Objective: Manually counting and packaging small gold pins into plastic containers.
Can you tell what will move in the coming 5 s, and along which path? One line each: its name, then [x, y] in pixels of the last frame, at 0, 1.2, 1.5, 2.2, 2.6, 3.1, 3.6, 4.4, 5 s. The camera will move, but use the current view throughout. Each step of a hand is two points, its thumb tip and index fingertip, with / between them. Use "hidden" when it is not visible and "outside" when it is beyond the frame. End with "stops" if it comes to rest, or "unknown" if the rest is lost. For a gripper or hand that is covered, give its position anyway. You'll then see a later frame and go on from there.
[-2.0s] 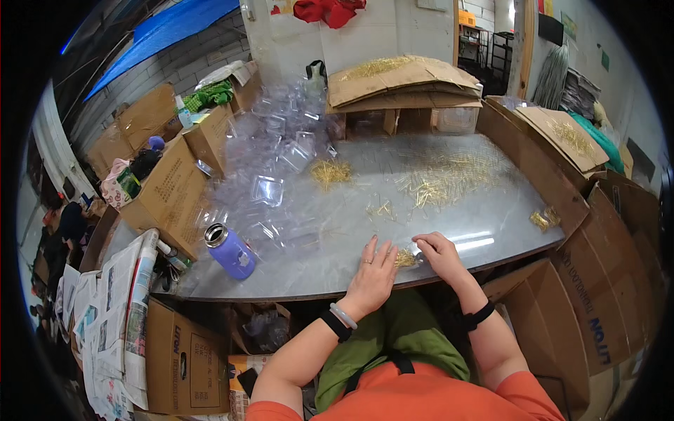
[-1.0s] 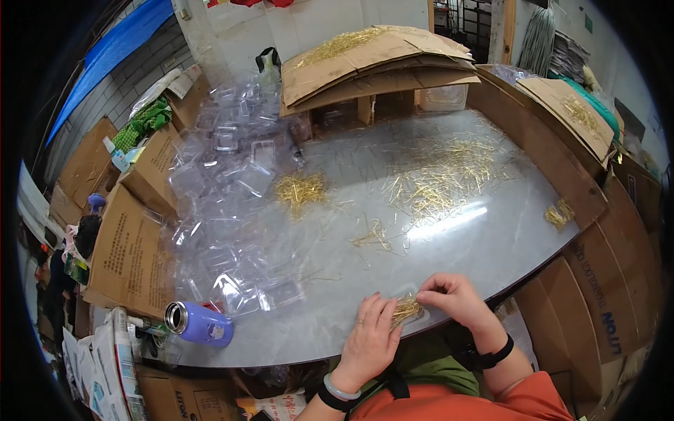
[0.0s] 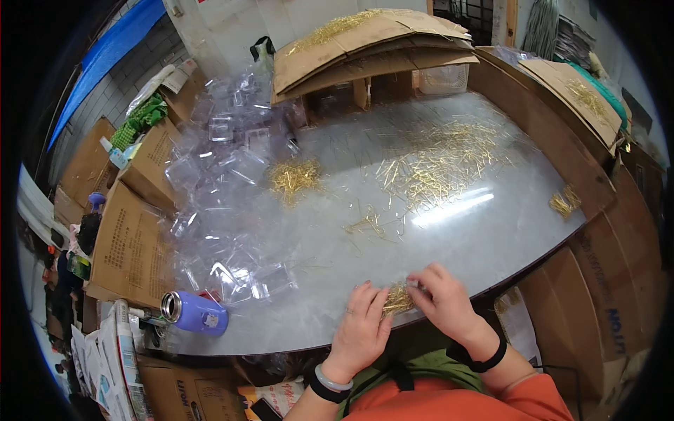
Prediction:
left hand: [387, 318]/[386, 290] [384, 317]/[382, 292] [384, 315]/[384, 291] [387, 324]/[387, 299] [389, 315]/[386, 292] [308, 326]/[324, 292] [240, 395]/[250, 348] unknown
right hand: [413, 291]/[413, 278] outside/[213, 376] outside/[221, 362] [381, 367]/[337, 282] [456, 265]/[429, 251] [481, 248]/[482, 228] [462, 248]/[468, 230] stops

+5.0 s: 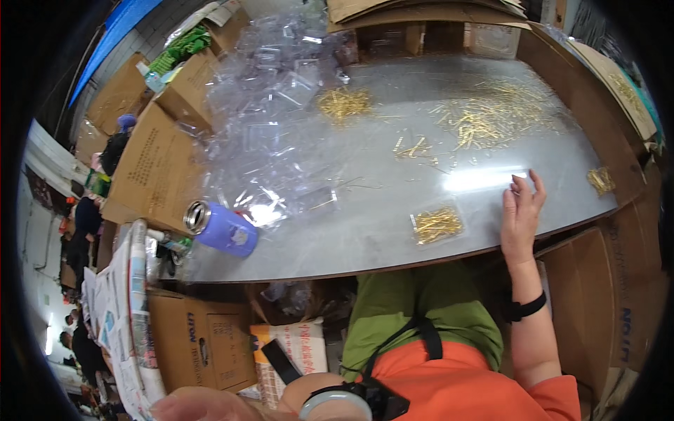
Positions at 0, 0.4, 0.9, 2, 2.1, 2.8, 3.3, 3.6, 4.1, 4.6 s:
left hand: outside/[142, 408] outside unknown
right hand: [512, 192]/[518, 179] [508, 193]/[515, 179] [505, 200]/[513, 186] [509, 194]/[515, 180] [508, 197]/[512, 183] [453, 232]/[454, 207] [464, 216]/[464, 200] [463, 242]/[465, 228] [449, 205]/[452, 206] [455, 218]/[454, 210]

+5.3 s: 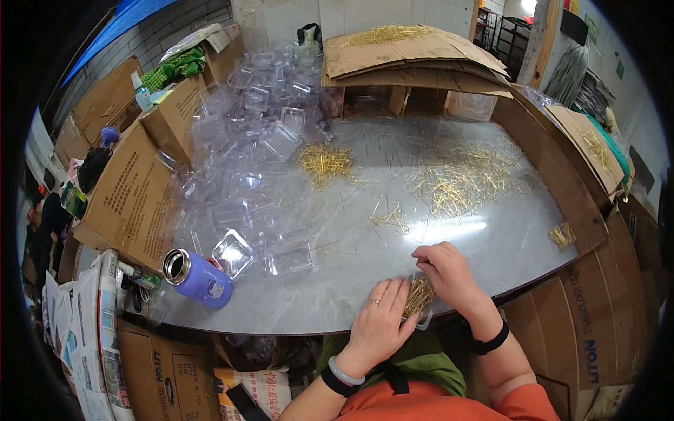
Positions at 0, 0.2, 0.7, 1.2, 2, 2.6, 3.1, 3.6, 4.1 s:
clear plastic tray of gold pins: [417, 298] [415, 301] [411, 307] [399, 309] [403, 289] [376, 286] [355, 273] [349, 261] [349, 261]
small bunch of loose gold pins: [390, 217] [390, 217] [390, 217] [390, 217] [390, 217] [445, 218] [448, 221] [429, 241] [429, 245]
left hand: [414, 315]/[406, 282] [414, 315]/[405, 283] [405, 315]/[399, 293] [373, 298]/[376, 276] [405, 315]/[402, 284] [362, 309]/[371, 278] [352, 306]/[347, 281] [394, 310]/[378, 280] [405, 314]/[382, 276]
right hand: [421, 266]/[416, 253] [422, 283]/[413, 268] [410, 328]/[410, 288] [389, 319]/[399, 280] [333, 269]/[318, 239] [412, 266]/[406, 233] [418, 265]/[420, 239] [419, 281]/[414, 263] [420, 297]/[421, 268]

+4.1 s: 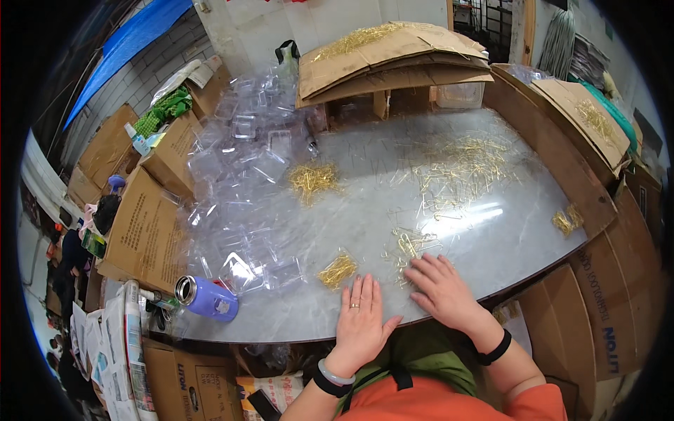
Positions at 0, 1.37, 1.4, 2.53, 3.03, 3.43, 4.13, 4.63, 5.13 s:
small bunch of loose gold pins: [410, 250] [407, 250] [406, 251] [384, 299] [395, 300] [405, 298] [402, 299] [392, 300] [385, 306]
left hand: [398, 317]/[373, 282] [405, 326]/[383, 282] [406, 325]/[384, 282] [386, 313]/[381, 284] [391, 311]/[389, 285] [398, 309]/[399, 283] [395, 308]/[397, 272] [387, 308]/[381, 266] [383, 316]/[378, 288]
right hand: [411, 300]/[410, 272] [407, 308]/[390, 294] [410, 304]/[393, 289] [400, 312]/[392, 291] [409, 312]/[405, 295] [422, 302]/[419, 292] [413, 305]/[403, 285] [401, 308]/[387, 276] [398, 311]/[388, 296]

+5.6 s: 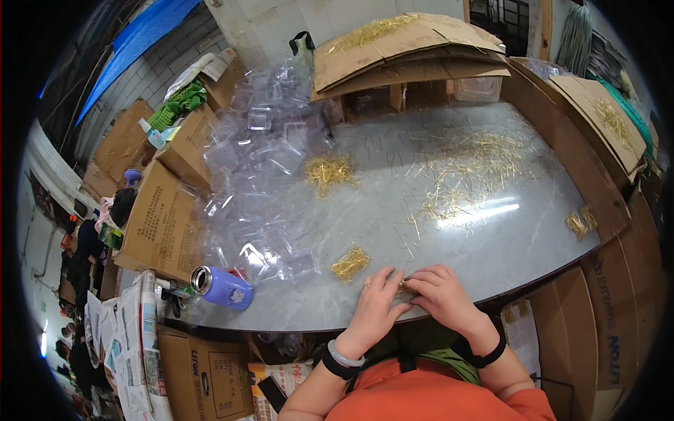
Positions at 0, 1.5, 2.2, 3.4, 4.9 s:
small bunch of loose gold pins: [403, 288] [414, 298] [415, 296] [409, 296] [406, 298]
left hand: [406, 306]/[400, 271] [407, 305]/[408, 286] [406, 303]/[407, 283] [405, 306]/[401, 287] [400, 301]/[402, 277]
right hand: [416, 300]/[408, 281] [428, 264]/[414, 251] [431, 255]/[420, 244] [412, 278]/[412, 265] [416, 304]/[407, 275]

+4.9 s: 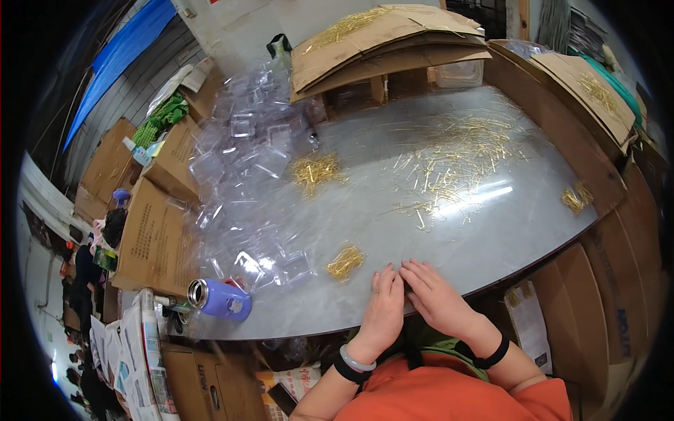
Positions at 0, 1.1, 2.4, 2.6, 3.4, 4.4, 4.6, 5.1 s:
clear plastic tray of gold pins: [344, 262] [344, 262] [387, 336] [380, 341] [380, 300] [394, 296] [388, 297] [387, 297]
small bunch of loose gold pins: [406, 292] [394, 294] [389, 307] hidden hidden hidden hidden hidden
left hand: [401, 295]/[400, 270] [324, 283]/[329, 284] [370, 341]/[376, 346] [370, 342]/[377, 345] [377, 304]/[365, 288] [398, 311]/[375, 282] [399, 309]/[357, 280] [402, 318]/[368, 278]
right hand: [417, 296]/[405, 268] [411, 294]/[399, 276] [409, 308]/[394, 293] [404, 335]/[388, 322] [403, 301]/[385, 287] [407, 306]/[408, 275] [392, 312]/[399, 273] [389, 309]/[391, 278]

